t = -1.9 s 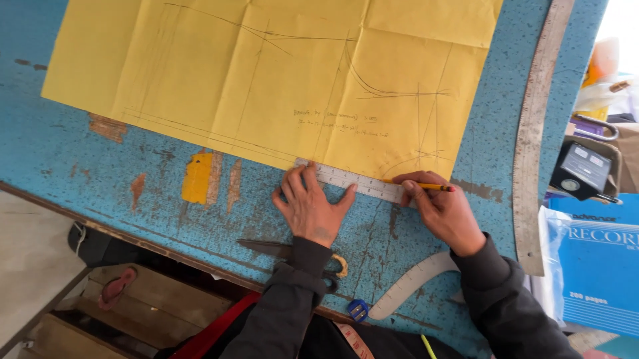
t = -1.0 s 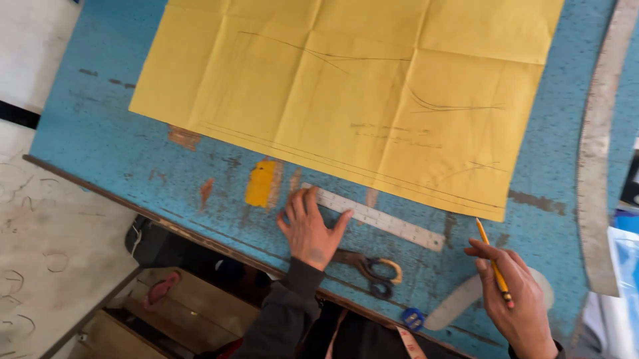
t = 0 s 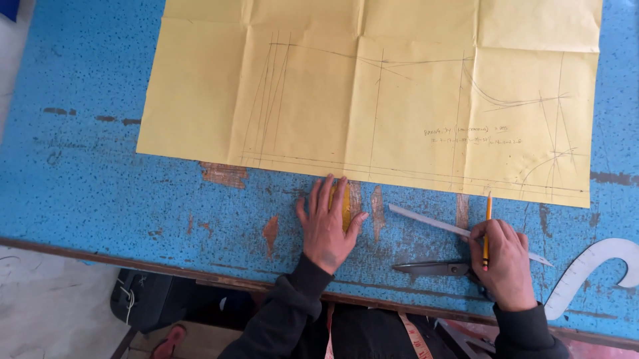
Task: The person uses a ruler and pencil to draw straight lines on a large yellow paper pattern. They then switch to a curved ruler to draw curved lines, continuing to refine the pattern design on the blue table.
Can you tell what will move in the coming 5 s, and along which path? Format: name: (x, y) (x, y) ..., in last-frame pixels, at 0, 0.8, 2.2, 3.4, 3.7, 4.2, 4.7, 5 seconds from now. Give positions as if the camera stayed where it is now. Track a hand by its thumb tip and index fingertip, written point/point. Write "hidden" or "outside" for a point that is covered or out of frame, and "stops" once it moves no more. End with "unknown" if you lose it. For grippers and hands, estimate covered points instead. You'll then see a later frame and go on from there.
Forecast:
straight metal ruler: (467, 233) (354, 150) (367, 128) (360, 180) (360, 183) stops
yellow pencil: (487, 229) (449, 251) (460, 239) (435, 148) (435, 149) (433, 149) (433, 148) (419, 123)
left hand: (365, 213)/(342, 178) (352, 123)/(348, 113) (372, 123)/(370, 84) (363, 157)/(366, 121) stops
right hand: (479, 245)/(477, 242) (426, 261)/(435, 256) (451, 247)/(466, 218) (425, 140)/(416, 133) (423, 141)/(415, 133) (421, 140)/(414, 133) (415, 141)/(413, 132) (400, 119)/(396, 117)

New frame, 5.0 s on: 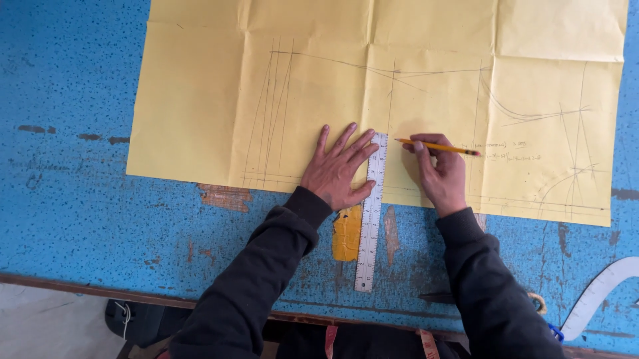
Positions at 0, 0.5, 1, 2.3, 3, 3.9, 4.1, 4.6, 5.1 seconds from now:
straight metal ruler: (371, 211) (371, 212) (372, 205) (372, 205) (295, 195) (291, 198) stops
yellow pencil: (437, 147) (423, 133) (450, 145) (426, 128) (458, 152) stops
left hand: (371, 184)/(378, 145) (371, 185)/(378, 146) (372, 179)/(378, 138) (375, 180)/(378, 137) (288, 169)/(288, 128) (293, 173)/(291, 132) (293, 172)/(292, 132) (292, 176)/(292, 134) (293, 178)/(292, 135)
right hand: (417, 142)/(412, 138) (402, 133)/(398, 131) (432, 138)/(425, 137) (409, 128)/(402, 125) (445, 143)/(439, 137) stops

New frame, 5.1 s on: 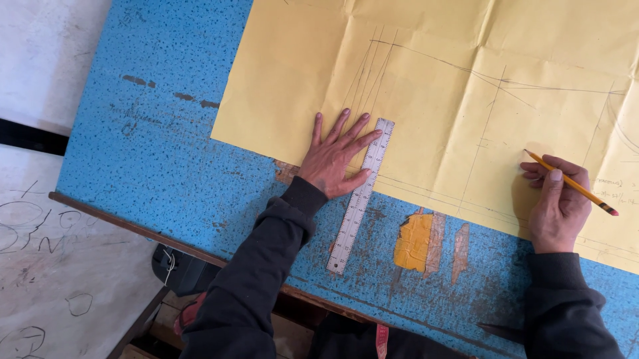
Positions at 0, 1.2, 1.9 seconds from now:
straight metal ruler: (360, 196) (360, 196) (404, 216)
yellow pencil: (569, 182) (430, 121) (591, 241)
left hand: (369, 173)/(379, 130) (367, 173)/(381, 131) (423, 194)/(440, 152)
right hand: (559, 168)/(548, 161) (413, 121)/(403, 119) (579, 230)/(580, 212)

